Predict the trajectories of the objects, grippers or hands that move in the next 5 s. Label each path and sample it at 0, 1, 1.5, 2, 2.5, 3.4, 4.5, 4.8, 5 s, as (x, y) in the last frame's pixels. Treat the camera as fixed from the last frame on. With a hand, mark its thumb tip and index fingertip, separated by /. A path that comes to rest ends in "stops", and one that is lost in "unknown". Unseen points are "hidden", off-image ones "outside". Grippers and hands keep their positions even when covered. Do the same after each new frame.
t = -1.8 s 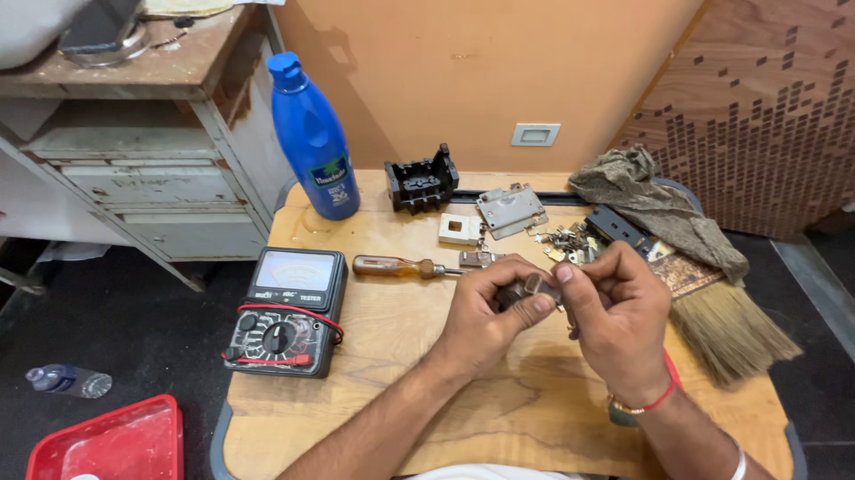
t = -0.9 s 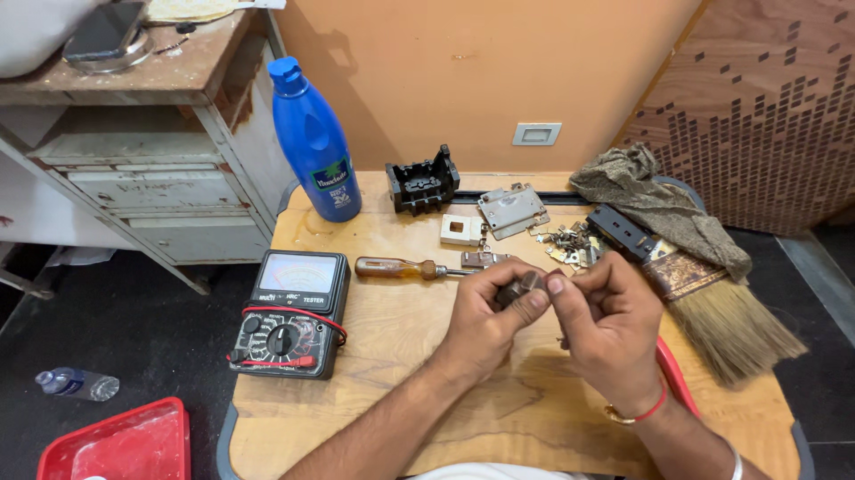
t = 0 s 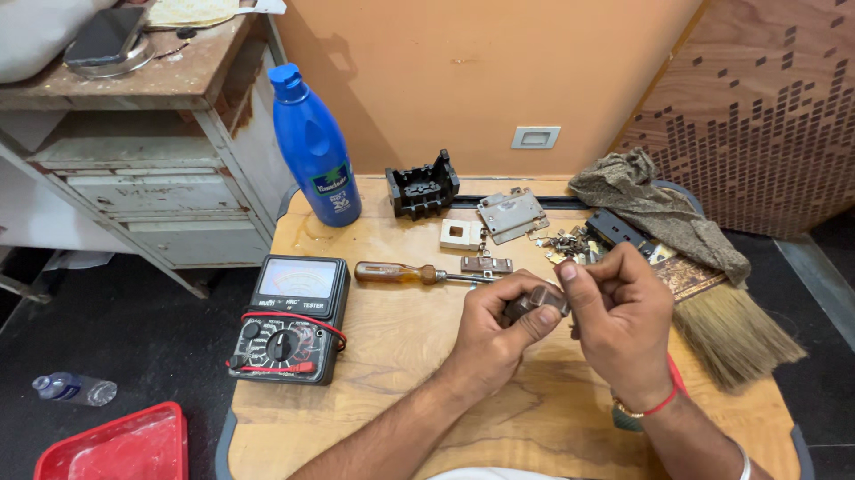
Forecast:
rusty metal contactor core: (533, 303) (519, 289) (516, 288) (527, 289) (538, 294) stops
reddish-brown sandpaper piece: (573, 320) (565, 330) (557, 333) (565, 294) (626, 277) (560, 290) (559, 279) (557, 292) (560, 284)
left hand: (556, 311)/(555, 305) (542, 296)/(548, 292) (539, 291)/(546, 289) (547, 301)/(549, 298) (567, 329)/(538, 267) (553, 302)/(553, 290) (541, 307)/(549, 290) stops
right hand: (566, 274)/(581, 291) (558, 277)/(576, 296) (553, 279)/(571, 293) (565, 264)/(583, 281) (645, 236)/(635, 251) (565, 265)/(566, 264) (565, 255)/(577, 260) (562, 258)/(575, 260) (559, 257)/(569, 259)

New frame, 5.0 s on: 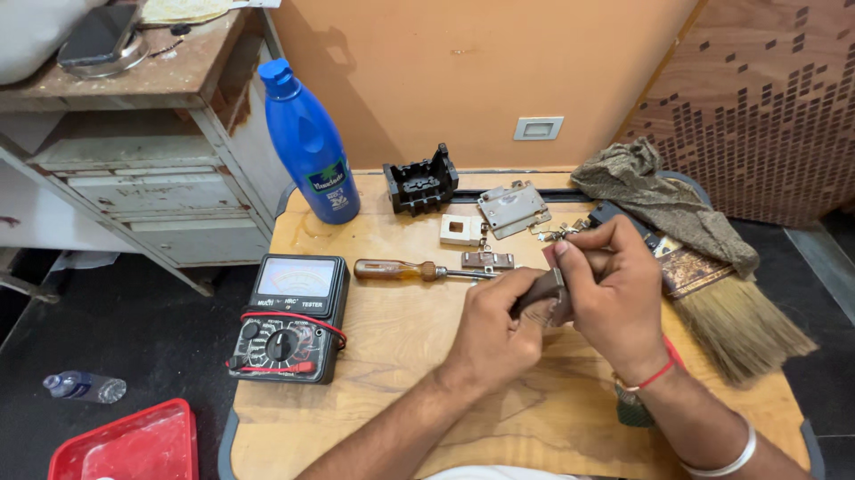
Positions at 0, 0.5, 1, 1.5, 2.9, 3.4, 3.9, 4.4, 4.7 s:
rusty metal contactor core: (538, 289) (519, 279) (532, 288) (528, 286) (532, 289) (531, 290) (532, 292) (528, 295) (526, 298)
reddish-brown sandpaper piece: (558, 284) (551, 306) (555, 300) (558, 291) (567, 318) (565, 300) (552, 287) (601, 255) (590, 242)
left hand: (543, 303)/(546, 286) (530, 289)/(533, 276) (540, 306)/(547, 288) (544, 299)/(546, 279) (542, 304)/(545, 289) (548, 305)/(547, 288) (537, 307)/(543, 293) (532, 285)/(553, 300) (517, 285)/(528, 285)
right hand: (557, 256)/(567, 258) (549, 261)/(562, 262) (557, 262)/(572, 266) (562, 255)/(578, 258) (557, 281)/(549, 276) (560, 266)/(547, 250) (556, 259)/(575, 249) (617, 221)/(622, 202) (603, 229)/(596, 223)

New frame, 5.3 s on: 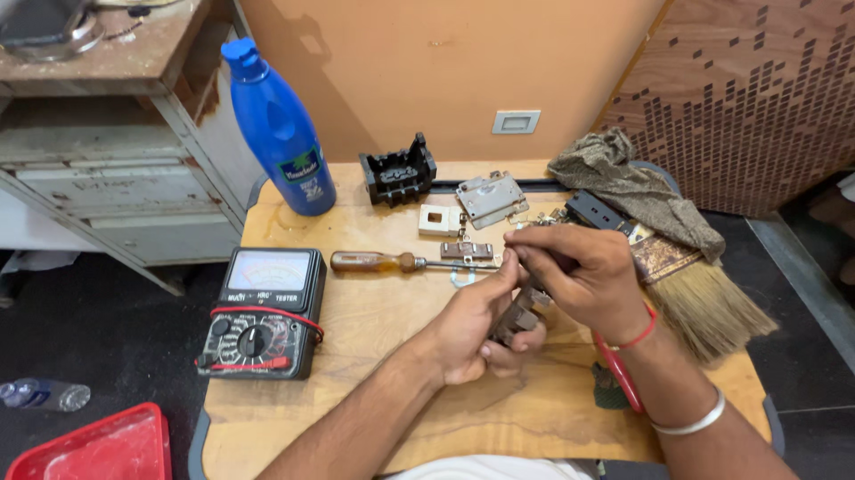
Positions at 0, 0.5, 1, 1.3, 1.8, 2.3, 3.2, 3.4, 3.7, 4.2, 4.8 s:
rusty metal contactor core: (518, 312) (497, 279) (494, 280) (493, 277) (480, 263) (517, 271) (514, 258) (498, 265) (492, 261) (489, 270) (486, 270)
reddish-brown sandpaper piece: (529, 264) (573, 229) (524, 261) (511, 260) (554, 255) (543, 255) (554, 250) (551, 252) (546, 262) (533, 276) (528, 275)
left hand: (506, 248)/(542, 294) (489, 246)/(516, 260) (466, 232)/(522, 258) (453, 236)/(512, 240) (483, 259)/(502, 223) (543, 293)/(525, 221) (529, 270)/(526, 271) (507, 255)/(521, 254) (509, 258)/(522, 265) (509, 268)/(520, 283) (504, 264)/(509, 284)
right hand: (524, 252)/(517, 234) (583, 221)/(569, 190) (530, 275)/(536, 256) (522, 266)/(534, 260) (570, 243)/(565, 235) (548, 235)/(554, 231) (572, 225)/(579, 220) (567, 229)/(567, 218) (552, 235)/(540, 229) (532, 245)/(532, 242) (526, 239)/(525, 242)

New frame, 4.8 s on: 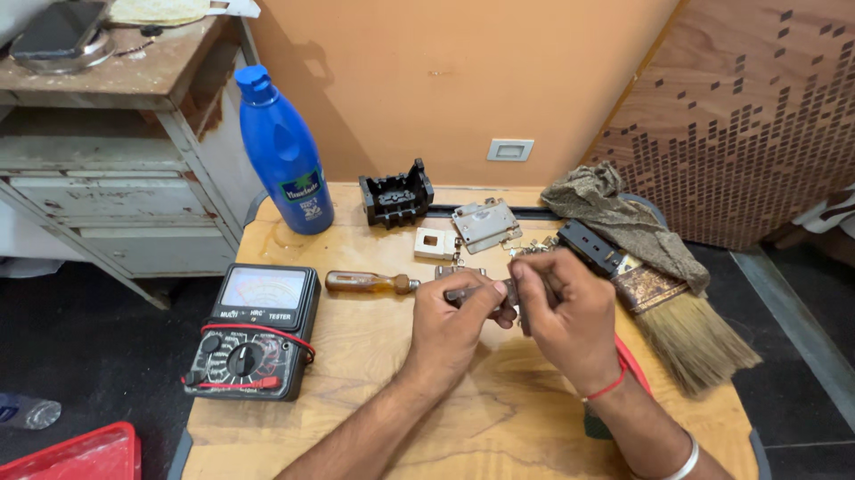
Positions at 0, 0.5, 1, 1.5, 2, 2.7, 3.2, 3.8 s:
rusty metal contactor core: (481, 293) (487, 298) (483, 290) (479, 291) (492, 301) (488, 298) (492, 291) (507, 294)
reddish-brown sandpaper piece: (521, 300) (529, 289) (546, 291) (521, 300) (530, 288) (587, 261) (539, 301) (560, 279)
left hand: (498, 287)/(503, 307) (512, 298)/(507, 314) (497, 286)/(504, 300) (502, 290)/(505, 308) (515, 303)/(512, 319) (507, 299)/(516, 308) (499, 298)/(516, 296) (518, 305)/(526, 303)
right hand: (520, 264)/(519, 267) (531, 257)/(536, 259) (553, 260)/(553, 263) (522, 272)/(535, 275) (534, 263)/(542, 272) (598, 218)/(596, 229) (541, 272)/(543, 271) (531, 254)/(544, 260)

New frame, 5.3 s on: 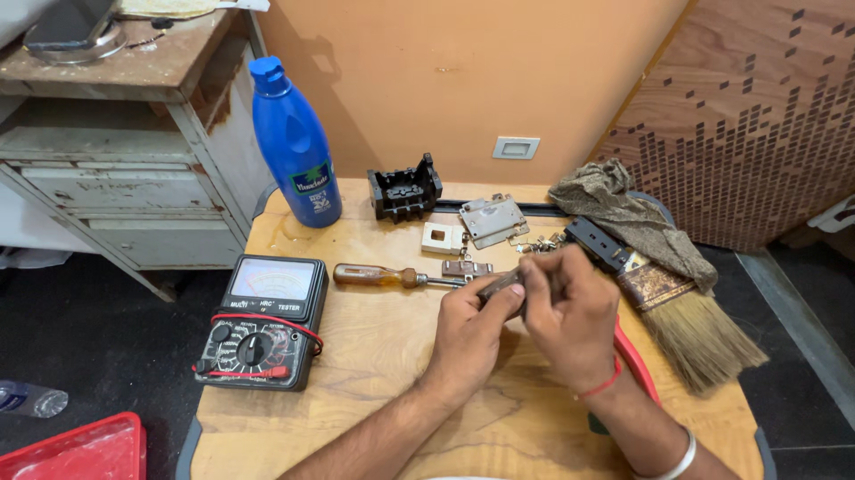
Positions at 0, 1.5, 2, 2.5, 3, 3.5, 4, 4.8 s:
rusty metal contactor core: (502, 284) (514, 285) (512, 281) (521, 277) (515, 295) (509, 276) (510, 298) (504, 299)
reddish-brown sandpaper piece: (552, 281) (540, 268) (536, 270) (604, 239) (536, 281) (505, 312) (558, 299) (559, 279)
left hand: (516, 288)/(530, 288) (531, 295)/(537, 279) (518, 287)/(532, 275) (511, 278)/(540, 274) (516, 283)/(536, 303) (485, 270)/(509, 285) (487, 267)/(525, 272) (478, 262)/(521, 269)
right hand: (530, 258)/(535, 263) (542, 264)/(545, 261) (543, 252)/(551, 250) (623, 213)/(619, 203) (546, 286)/(549, 280) (509, 308)/(514, 297) (577, 263)/(576, 253) (572, 250)/(564, 229)

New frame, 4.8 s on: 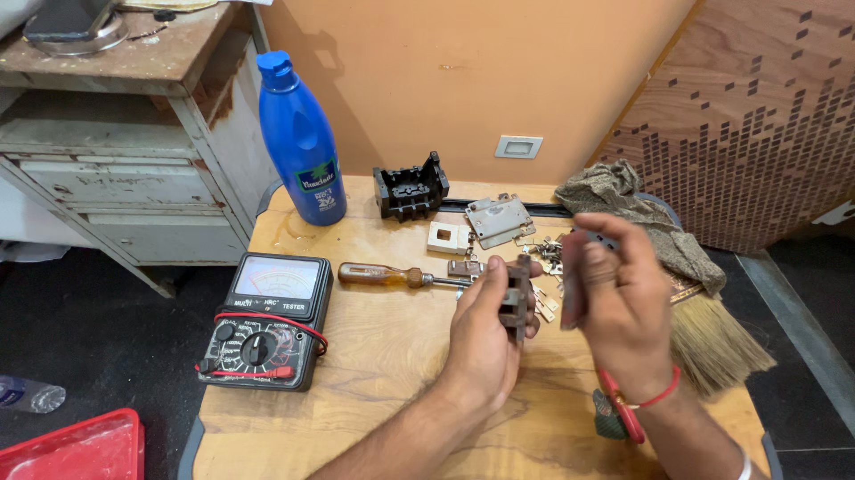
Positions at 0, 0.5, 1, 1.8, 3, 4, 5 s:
rusty metal contactor core: (516, 299) (514, 294) (529, 299) (539, 309) (518, 300) (522, 315) (514, 315)
reddish-brown sandpaper piece: (573, 279) (555, 279) (538, 279) (547, 265) (523, 284) (534, 288) (527, 292)
left hand: (489, 261)/(533, 268) (489, 260)/(516, 258) (510, 262)/(547, 246) (519, 275)/(553, 252) (497, 262)/(535, 247) (500, 280)/(540, 265) (496, 277)/(535, 263)
right hand: (586, 249)/(578, 228) (534, 263)/(546, 252) (551, 260)/(572, 250) (560, 250)/(580, 242) (536, 272)/(545, 258) (546, 269)/(557, 257) (540, 274)/(550, 264)

